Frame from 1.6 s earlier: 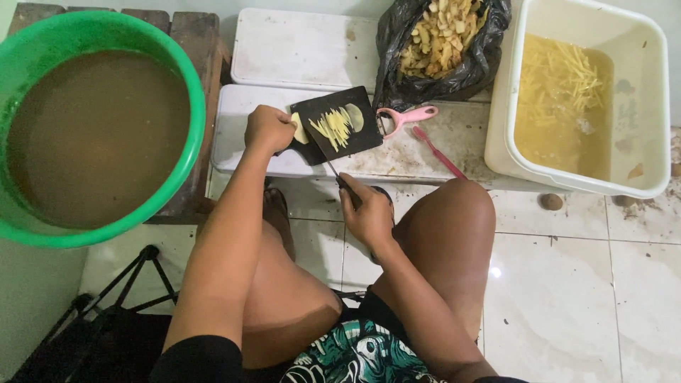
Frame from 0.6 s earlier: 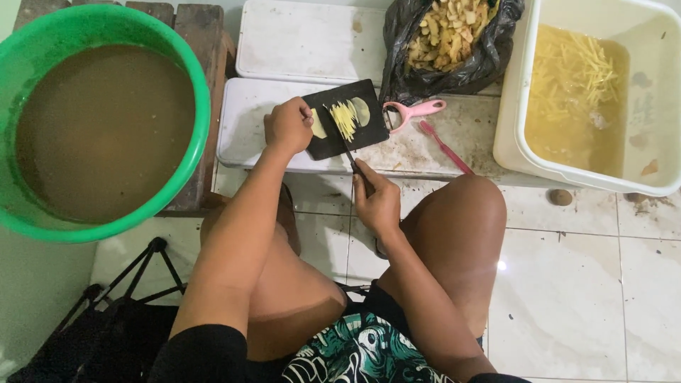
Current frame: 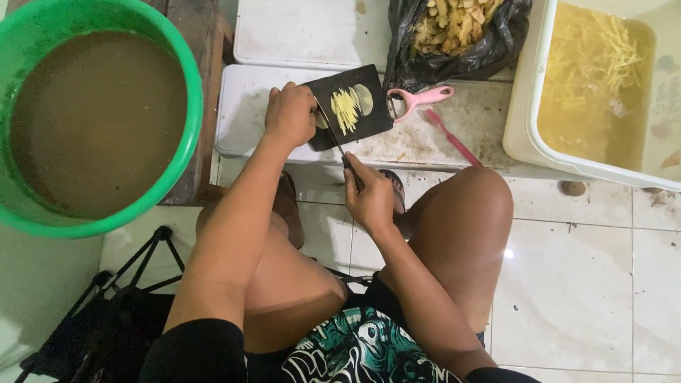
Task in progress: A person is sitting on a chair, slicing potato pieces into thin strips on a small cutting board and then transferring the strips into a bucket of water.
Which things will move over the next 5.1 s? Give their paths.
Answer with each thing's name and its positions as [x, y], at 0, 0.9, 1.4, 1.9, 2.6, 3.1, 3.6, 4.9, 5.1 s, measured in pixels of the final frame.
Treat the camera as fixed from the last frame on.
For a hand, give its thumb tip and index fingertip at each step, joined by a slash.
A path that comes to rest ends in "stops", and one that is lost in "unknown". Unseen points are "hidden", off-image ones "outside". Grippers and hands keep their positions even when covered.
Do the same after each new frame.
kitchen knife: [338, 146] [342, 153] [342, 152] [360, 155] [333, 144] [333, 141] [353, 156] [341, 160] [343, 162]
right hand: [349, 171]/[346, 155] [352, 183]/[349, 167] [352, 178]/[350, 163] [373, 190]/[369, 172] [343, 171]/[341, 153] [343, 171]/[341, 150] [364, 187]/[364, 168] [353, 188]/[351, 172] [358, 193]/[355, 176]

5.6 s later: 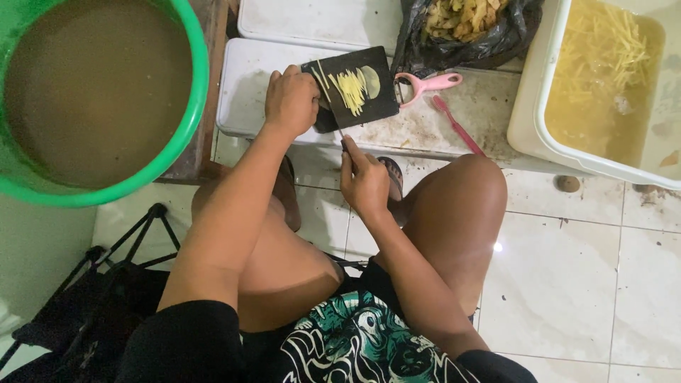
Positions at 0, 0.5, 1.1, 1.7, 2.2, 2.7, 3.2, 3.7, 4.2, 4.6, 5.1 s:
kitchen knife: [338, 126] [338, 128] [336, 132] [357, 141] [335, 132] [334, 133] [336, 134] [344, 144] [354, 134] [354, 140] [421, 120]
pile of thin potato strips: [349, 90] [349, 90] [349, 90] [349, 90] [349, 90] [349, 90] [349, 90] [349, 90] [349, 90] [353, 89] [366, 92]
left hand: [313, 99]/[311, 102] [313, 100]/[309, 109] [317, 101]/[307, 109] [311, 95]/[311, 106] [315, 96]/[311, 101] [316, 96]/[307, 105] [315, 95]/[309, 101] [306, 89]/[306, 92] [324, 111]/[328, 105] [337, 101]/[335, 101] [363, 88]/[374, 79]
right hand: [348, 156]/[347, 136] [348, 157]/[347, 137] [346, 162]/[345, 140] [368, 174]/[367, 154] [346, 162]/[345, 143] [344, 163]/[344, 142] [344, 165]/[345, 143] [357, 173]/[353, 157] [365, 167]/[359, 149] [365, 171]/[359, 155] [432, 157]/[432, 134]

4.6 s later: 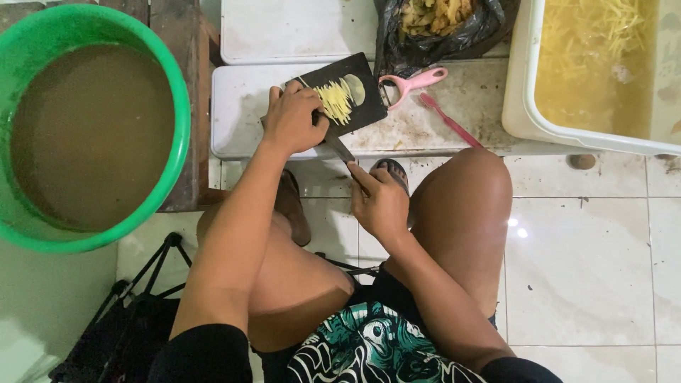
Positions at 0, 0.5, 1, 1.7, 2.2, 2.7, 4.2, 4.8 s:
kitchen knife: [343, 151] [404, 123] [386, 136] [376, 133] [321, 148] [342, 136] [334, 141] [351, 156]
thin translucent potato slice: [354, 89] [356, 90] [356, 92] [340, 90] [284, 107] [301, 114] [312, 115] [314, 114]
left hand: [321, 115]/[321, 115] [347, 98]/[357, 88] [351, 95]/[359, 81] [339, 85]/[345, 90] [275, 111]/[275, 105] [293, 121]/[285, 110] [302, 121]/[297, 127] [308, 120]/[307, 118]
right hand: [358, 181]/[350, 166] [419, 159]/[417, 136] [404, 164]/[397, 151] [392, 162]/[389, 144] [336, 172]/[333, 154] [356, 160]/[353, 144] [349, 166]/[344, 147] [372, 185]/[366, 166]

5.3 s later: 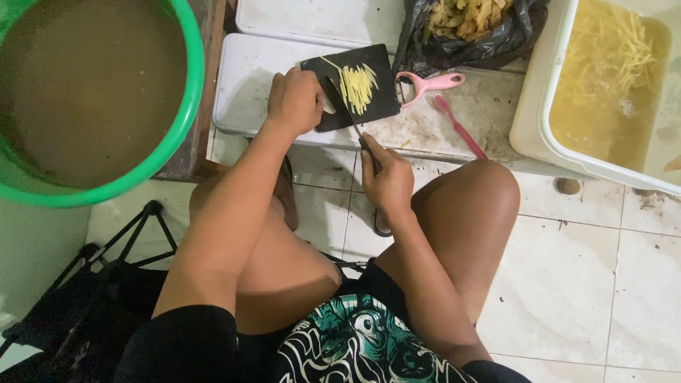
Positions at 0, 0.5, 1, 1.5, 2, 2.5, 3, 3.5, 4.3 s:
kitchen knife: [354, 126] [344, 129] [362, 148] [347, 128] [343, 130] [349, 135] [348, 137] [346, 133] [356, 151]
right hand: [367, 154]/[365, 135] [355, 157]/[354, 135] [377, 181]/[375, 162] [358, 158]/[356, 138] [354, 158]/[352, 138] [360, 165]/[358, 143] [360, 165]/[359, 146] [357, 161]/[357, 141] [371, 182]/[369, 163]

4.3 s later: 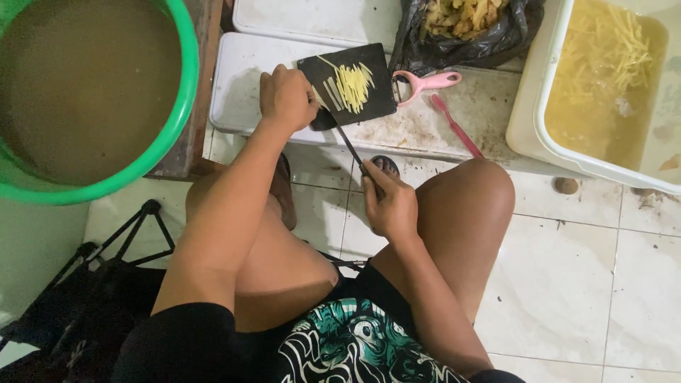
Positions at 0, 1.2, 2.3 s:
kitchen knife: [352, 150] [379, 144] [667, 101]
small black cutting board: [349, 86] [350, 95] [594, 32]
left hand: [311, 99]/[309, 108] [307, 127]/[290, 114] [532, 26]/[535, 10]
right hand: [367, 181]/[365, 162] [397, 179]/[396, 159] [664, 145]/[671, 125]

